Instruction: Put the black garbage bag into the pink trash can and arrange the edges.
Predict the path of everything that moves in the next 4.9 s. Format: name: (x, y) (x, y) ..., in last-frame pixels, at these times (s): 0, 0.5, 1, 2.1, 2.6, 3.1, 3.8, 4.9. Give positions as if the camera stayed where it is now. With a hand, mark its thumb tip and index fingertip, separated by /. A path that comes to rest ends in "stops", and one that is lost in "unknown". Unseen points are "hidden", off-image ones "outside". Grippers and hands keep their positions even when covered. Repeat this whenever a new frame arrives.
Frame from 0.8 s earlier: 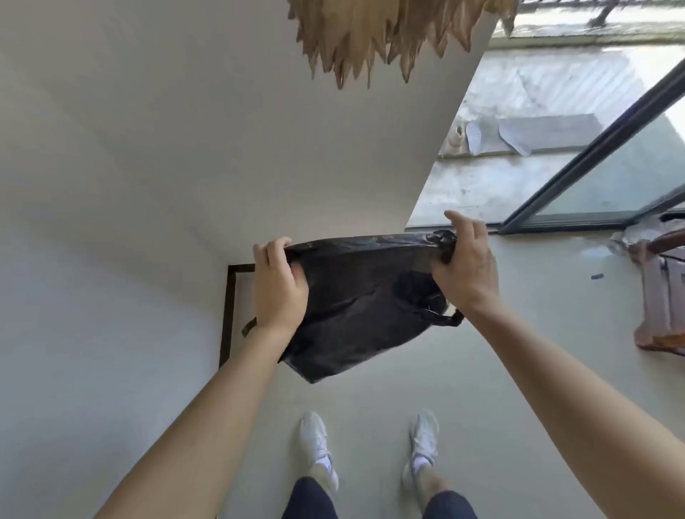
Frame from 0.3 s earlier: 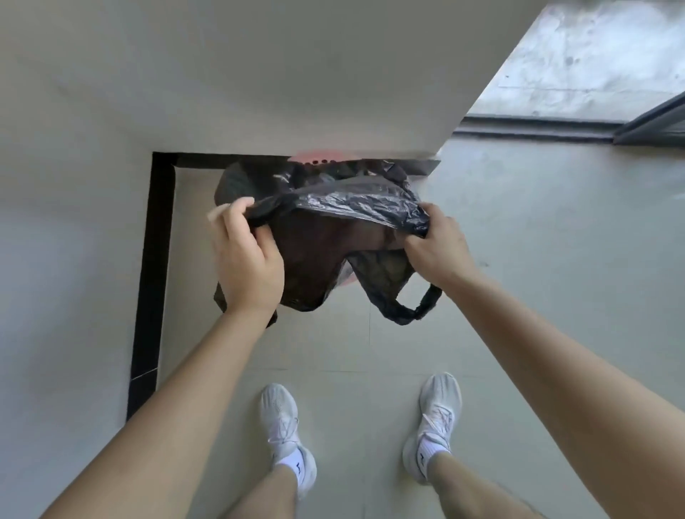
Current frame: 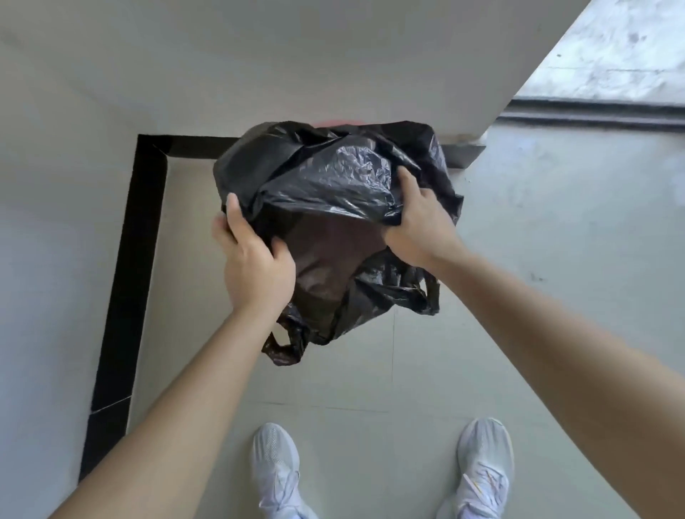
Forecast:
black garbage bag: (334, 225) (336, 249) (358, 199) (381, 258) (375, 196) (402, 195) (426, 189) (419, 198)
pink perforated trash can: (334, 124) (334, 124) (334, 124) (334, 124) (399, 261) (404, 254) (412, 251) (412, 260)
left hand: (272, 237)/(236, 197) (324, 228)/(320, 229) (304, 140)/(297, 131) (379, 202)/(359, 188) unknown
right hand: (386, 225)/(399, 166) (377, 232)/(381, 236) (422, 135)/(435, 142) (432, 182)/(454, 152) (443, 134)/(430, 126) (455, 158)/(477, 164) (505, 161)/(513, 178) (509, 171)/(509, 169)

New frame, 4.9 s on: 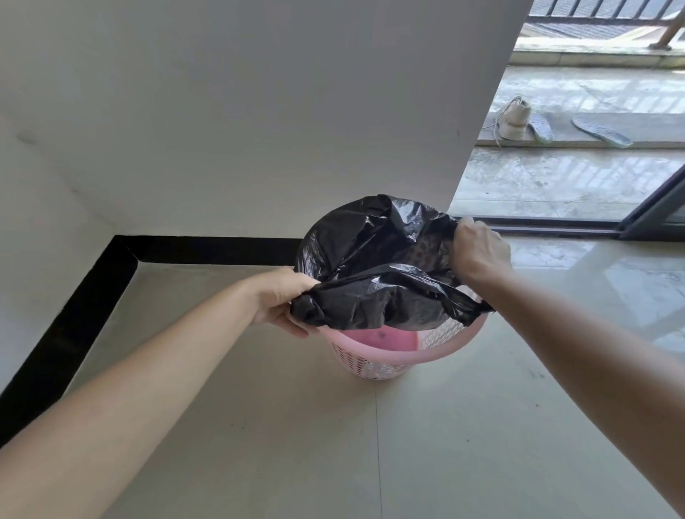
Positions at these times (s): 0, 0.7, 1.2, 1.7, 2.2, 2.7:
black garbage bag: (383, 265) (347, 237) (352, 257) (346, 252) (353, 260) (344, 260)
pink perforated trash can: (385, 334) (345, 311) (348, 338) (346, 332) (347, 344) (341, 344)
left hand: (326, 298)/(330, 307) (298, 253)/(292, 244) (278, 323)/(305, 311) (272, 247)/(259, 204) (291, 231)/(253, 202) (310, 250)/(311, 244)
right hand: (465, 241)/(464, 238) (368, 259)/(384, 229) (400, 324)/(394, 321) (418, 259)/(431, 212) (419, 244)/(407, 202) (416, 240)/(402, 199)

